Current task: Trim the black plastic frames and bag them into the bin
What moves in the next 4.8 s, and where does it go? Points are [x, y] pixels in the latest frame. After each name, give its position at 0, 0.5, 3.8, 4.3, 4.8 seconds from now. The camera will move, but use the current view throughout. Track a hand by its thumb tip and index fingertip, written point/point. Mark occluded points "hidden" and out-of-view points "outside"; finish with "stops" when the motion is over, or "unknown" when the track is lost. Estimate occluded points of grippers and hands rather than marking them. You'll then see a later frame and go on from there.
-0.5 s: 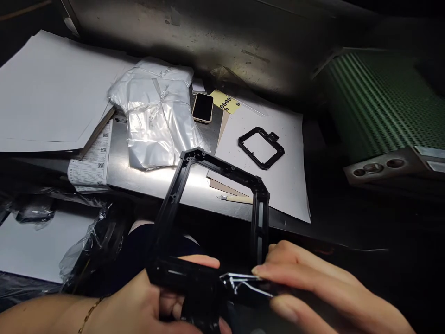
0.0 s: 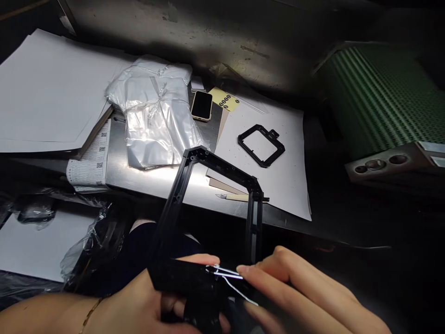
black plastic frame: [209, 227] [214, 230] [161, 191] [158, 199] [148, 214]
left hand: outside/[216, 263] [211, 322]/[213, 261] [166, 240]/[165, 224] [130, 250]/[142, 221] [130, 214]/[117, 187]

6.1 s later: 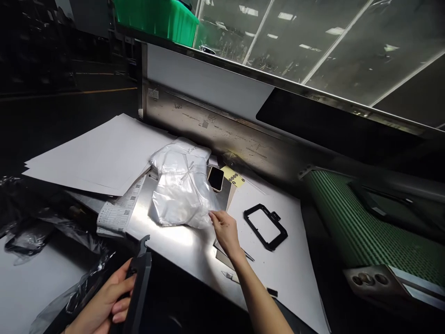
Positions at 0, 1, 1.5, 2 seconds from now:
black plastic frame: [138, 292] [174, 273] outside outside
clear plastic bag: [186, 197] [216, 248] [216, 277] [172, 332]
left hand: [147, 270]/[147, 265] [171, 238]/[174, 235] [190, 277]/[186, 290] [121, 328]/outside
right hand: [206, 213]/[206, 215] [246, 242]/[243, 254] [227, 331]/[219, 333] outside

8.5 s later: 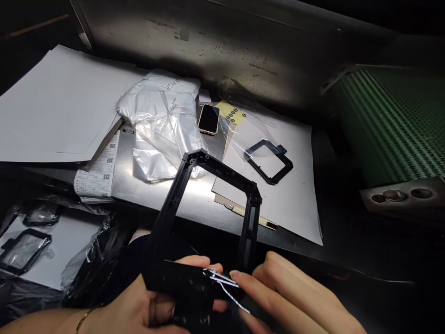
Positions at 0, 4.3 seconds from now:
clear plastic bag: [252, 139] [250, 149]

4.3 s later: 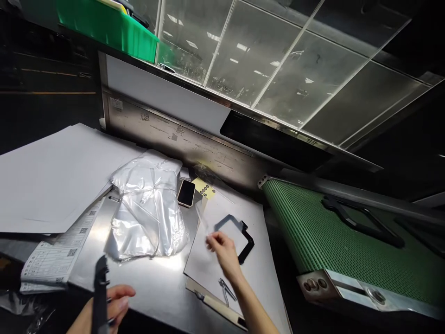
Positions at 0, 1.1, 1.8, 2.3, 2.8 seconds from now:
black plastic frame: [101, 297] outside hidden hidden outside
clear plastic bag: [219, 223] outside outside hidden outside
left hand: [134, 294]/[140, 296] outside outside unknown
right hand: [204, 234]/[204, 239] [136, 301]/[142, 314] unknown

